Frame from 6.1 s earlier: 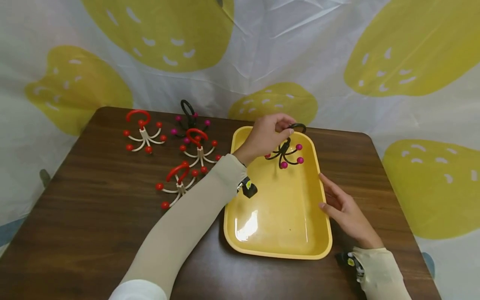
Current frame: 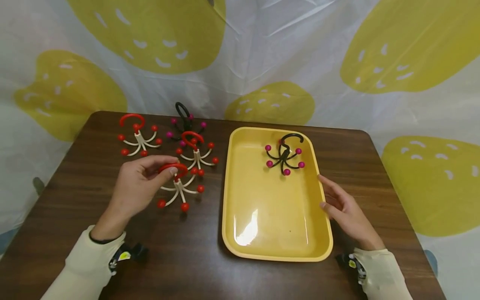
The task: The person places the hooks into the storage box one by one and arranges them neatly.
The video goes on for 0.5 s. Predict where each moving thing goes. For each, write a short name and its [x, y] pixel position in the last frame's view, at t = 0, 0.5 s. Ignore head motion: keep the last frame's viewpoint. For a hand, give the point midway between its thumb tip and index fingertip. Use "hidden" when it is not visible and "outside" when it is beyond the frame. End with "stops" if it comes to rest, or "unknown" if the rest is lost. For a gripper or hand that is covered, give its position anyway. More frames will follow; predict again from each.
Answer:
red and cream multi-prong hook: [179, 184] [180, 169]
left hand: [184, 164] [185, 148]

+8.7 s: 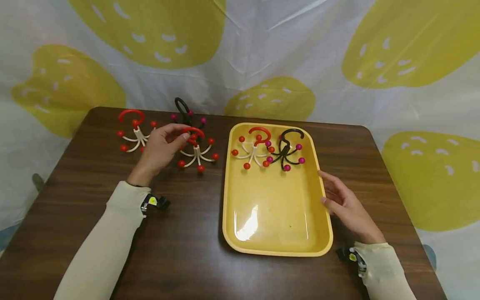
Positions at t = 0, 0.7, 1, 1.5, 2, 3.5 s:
red and cream multi-prong hook: [197, 150] [196, 150] [195, 150] [193, 146] [193, 144] [232, 144]
left hand: [197, 133] [197, 134] [196, 133] [194, 128] [194, 124] [235, 122]

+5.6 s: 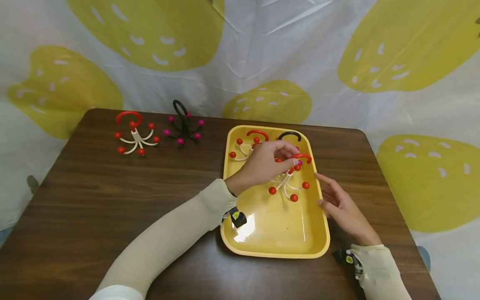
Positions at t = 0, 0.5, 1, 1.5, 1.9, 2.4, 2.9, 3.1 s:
left hand: [298, 158] [301, 163] [299, 164] [295, 159] [287, 151] [270, 140] [246, 128] [239, 126]

